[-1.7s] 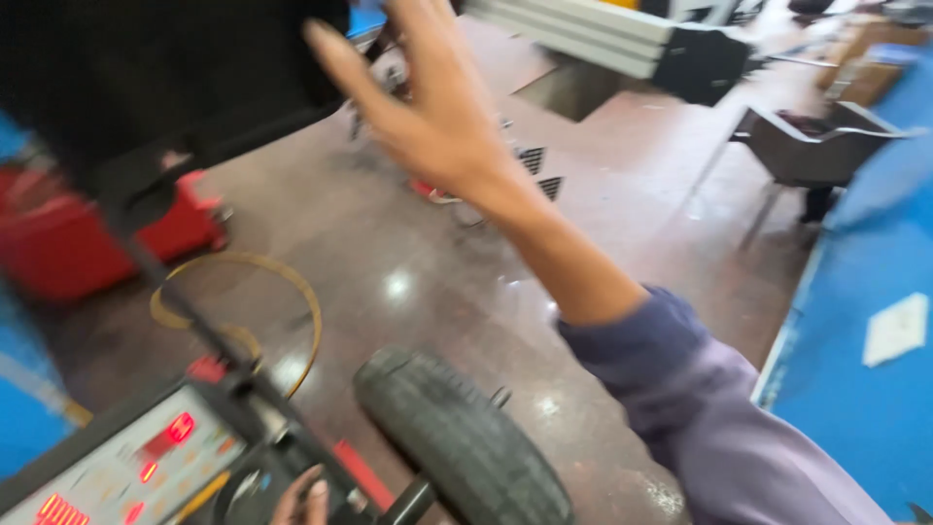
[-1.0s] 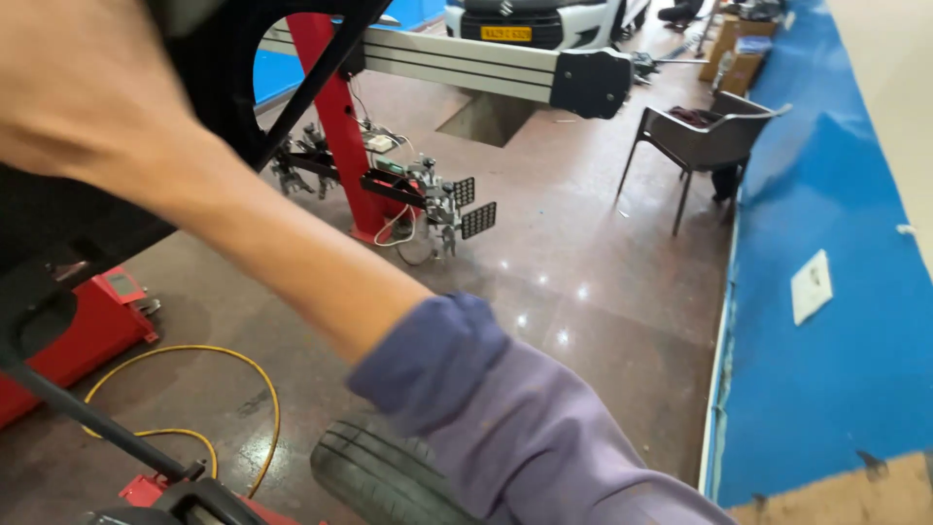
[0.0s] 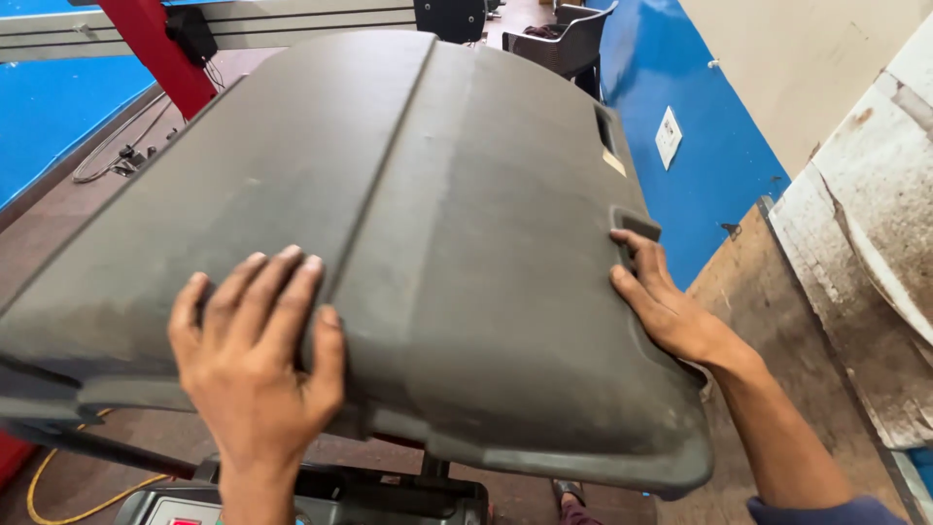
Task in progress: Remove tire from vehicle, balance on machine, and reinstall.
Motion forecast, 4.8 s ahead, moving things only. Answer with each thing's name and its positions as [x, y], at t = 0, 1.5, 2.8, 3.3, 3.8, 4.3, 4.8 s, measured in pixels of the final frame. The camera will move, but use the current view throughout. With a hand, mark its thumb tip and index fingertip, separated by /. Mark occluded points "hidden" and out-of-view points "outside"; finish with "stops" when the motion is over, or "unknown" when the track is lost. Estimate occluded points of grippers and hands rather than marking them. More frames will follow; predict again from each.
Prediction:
grey plastic wheel balancer hood: [386, 255] [410, 285] [409, 287] [416, 292] [416, 290] [414, 287] [429, 300]
left hand: [322, 301]/[307, 257] [538, 409]/[518, 365] [543, 414]/[524, 384] stops
right hand: [619, 269]/[618, 234] [588, 353]/[613, 311] [585, 364]/[616, 308] stops

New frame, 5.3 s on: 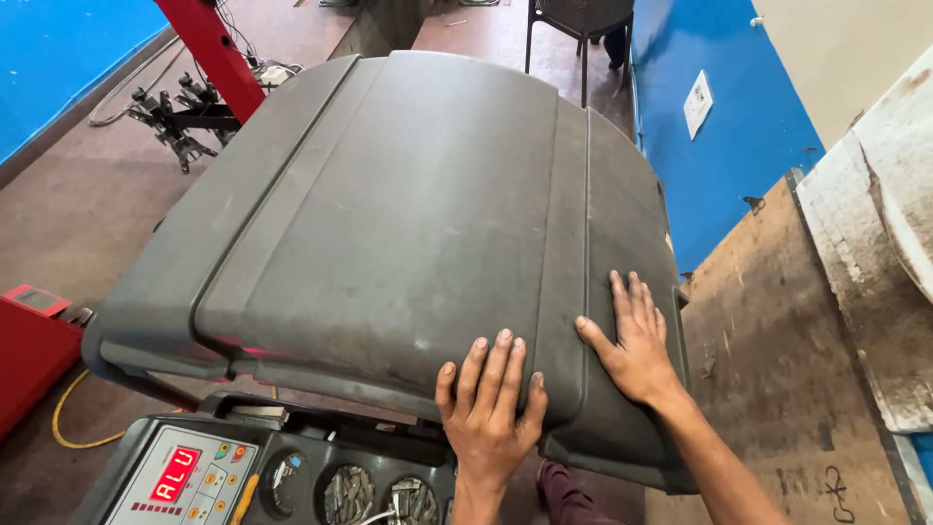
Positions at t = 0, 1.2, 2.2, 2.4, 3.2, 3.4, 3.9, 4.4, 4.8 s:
grey plastic wheel balancer hood: [411, 251] [412, 254] [402, 252] [401, 251] [410, 236] [411, 233] [458, 277] [474, 264] [506, 253]
left hand: [535, 373]/[518, 342] [536, 365]/[520, 333] [536, 376]/[526, 345] [535, 376]/[527, 345] [540, 371]/[533, 341] [540, 370]/[532, 340] [533, 377]/[526, 344] [571, 378]/[541, 345] [603, 389]/[565, 356]
right hand: [581, 325]/[618, 272] [580, 324]/[617, 273] [580, 325]/[617, 273] [580, 326]/[617, 273] [584, 322]/[620, 270] [583, 320]/[619, 270] [619, 329]/[617, 283] [705, 369]/[683, 317] [675, 379]/[687, 323]

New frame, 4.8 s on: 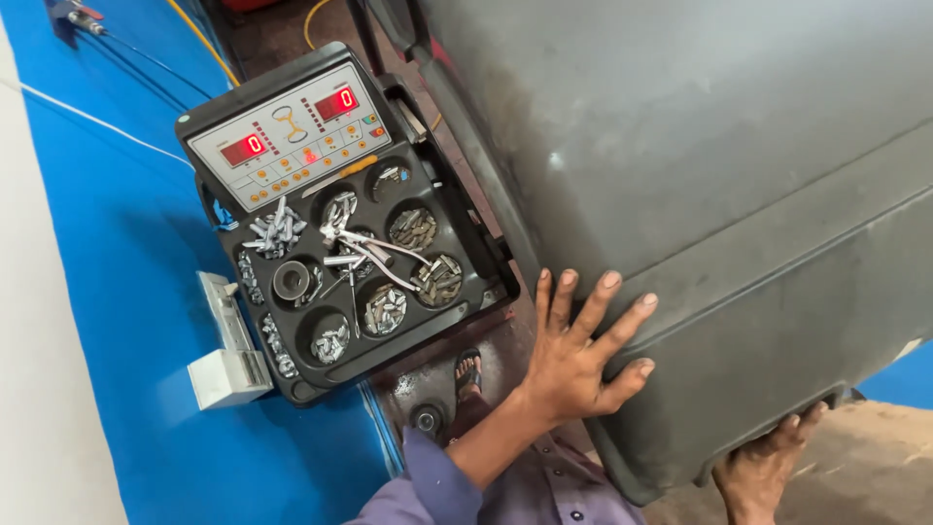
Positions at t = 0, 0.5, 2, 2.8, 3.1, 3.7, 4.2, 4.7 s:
grey plastic wheel balancer hood: [714, 175] [790, 160] hidden hidden hidden hidden hidden hidden
black quick-release wing nut: hidden hidden hidden [627, 147] [627, 147] [627, 147] [627, 147] [614, 177]
left hand: [648, 361]/[651, 304] [680, 317]/[628, 225] outside [636, 128]/[580, 112] [634, 131]/[580, 114] [633, 121]/[586, 99] [613, 103]/[581, 90] [628, 110]/[594, 88]
right hand: [714, 429]/[796, 412] [759, 400]/[883, 366] unknown

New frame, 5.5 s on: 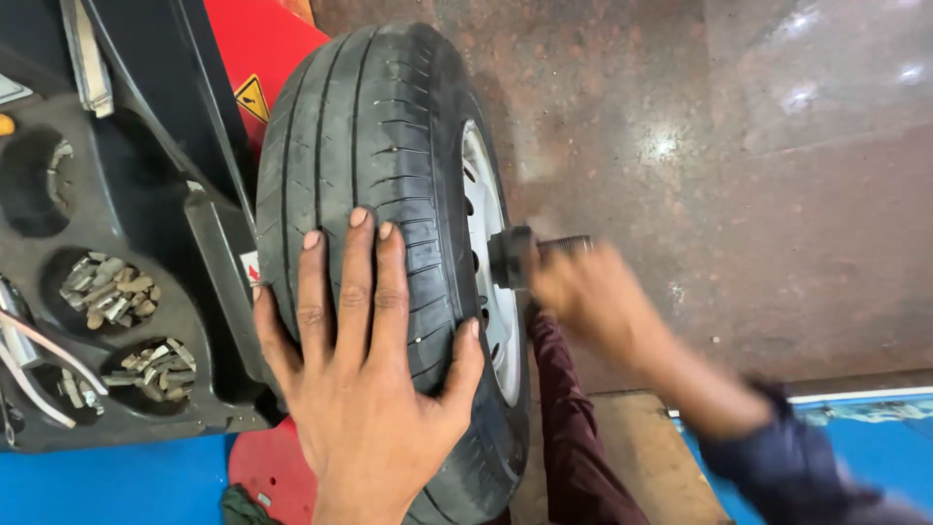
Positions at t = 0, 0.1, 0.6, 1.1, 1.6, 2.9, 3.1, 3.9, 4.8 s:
black quick-release wing nut: [513, 257] [515, 254] [513, 253] [520, 252] [520, 250] [520, 251] [521, 253] [606, 237] outside
left hand: [464, 320]/[386, 231] [462, 320]/[383, 231] [452, 312]/[368, 222] [440, 296]/[355, 199] [430, 289]/[344, 191] [397, 259]/[317, 156] [398, 269]/[317, 167] [386, 279]/[302, 182] outside
right hand: [537, 277]/[539, 252] [536, 336]/[559, 294] [539, 260]/[552, 238] [531, 196]/[522, 181] [536, 258]/[542, 245] [513, 293]/[554, 262] [512, 293]/[527, 285] [590, 284]/[604, 281] outside/[462, 479]

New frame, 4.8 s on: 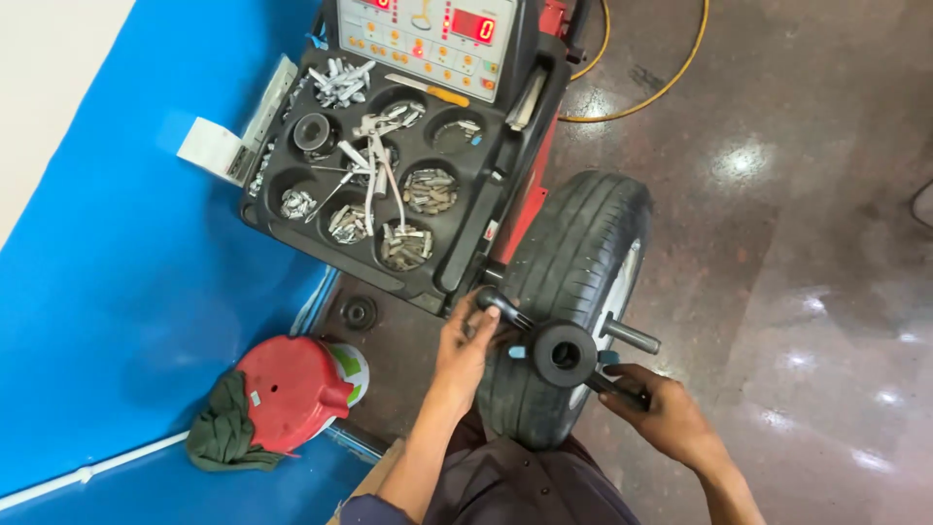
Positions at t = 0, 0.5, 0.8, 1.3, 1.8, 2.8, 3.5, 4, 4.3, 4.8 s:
black quick-release wing nut: [564, 354] [444, 209] [446, 132] [454, 120] [445, 124] stops
metal centering cone: hidden hidden hidden hidden hidden [596, 328] [676, 316] [449, 297] [337, 237] [282, 153]
left hand: [497, 309]/[499, 290] [365, 176]/[375, 173] [367, 100]/[383, 107] [389, 89]/[400, 95] [385, 111]/[385, 106] [614, 299]/[550, 230] [580, 300]/[549, 252] [439, 316]/[436, 277] [327, 259]/[326, 233] [253, 164]/[282, 166]
right hand: [605, 398]/[615, 365] [504, 238]/[516, 221] [500, 149]/[511, 139] [502, 127]/[506, 121] [531, 154]/[543, 149] [624, 324]/[617, 332] [660, 329]/[697, 297] [442, 320]/[448, 264] [331, 263]/[342, 209] [260, 169]/[274, 132]

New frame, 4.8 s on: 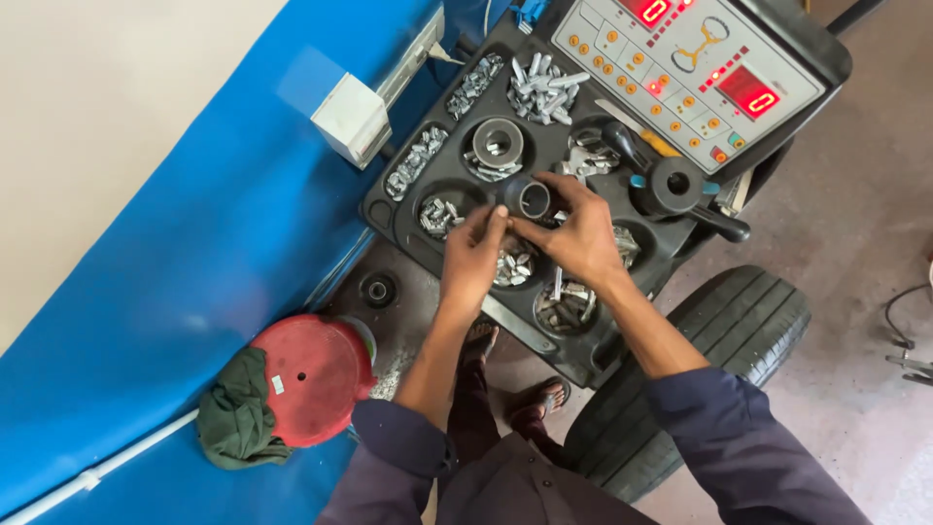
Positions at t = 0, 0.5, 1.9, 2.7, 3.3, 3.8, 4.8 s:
metal centering cone: [531, 198] [501, 133] stops
silver wheel weight pliers: [580, 163] [580, 163] [640, 169] [666, 232] [647, 219] [634, 214] [596, 120]
chrome T-shaped socket tool: [541, 207] [541, 207] [552, 203] [549, 212] [555, 165] [544, 72] [547, 54]
left hand: [499, 208]/[513, 208] [492, 150]/[481, 121] [538, 239]/[541, 221] [533, 243]/[526, 217] [532, 190]/[524, 181] [524, 85]/[513, 93] [518, 87]/[508, 73]
right hand: [513, 222]/[536, 173] [497, 155]/[507, 115] [586, 279]/[624, 235] [611, 324]/[644, 281] [600, 317]/[635, 272] [593, 321]/[628, 275] [522, 244]/[570, 208]

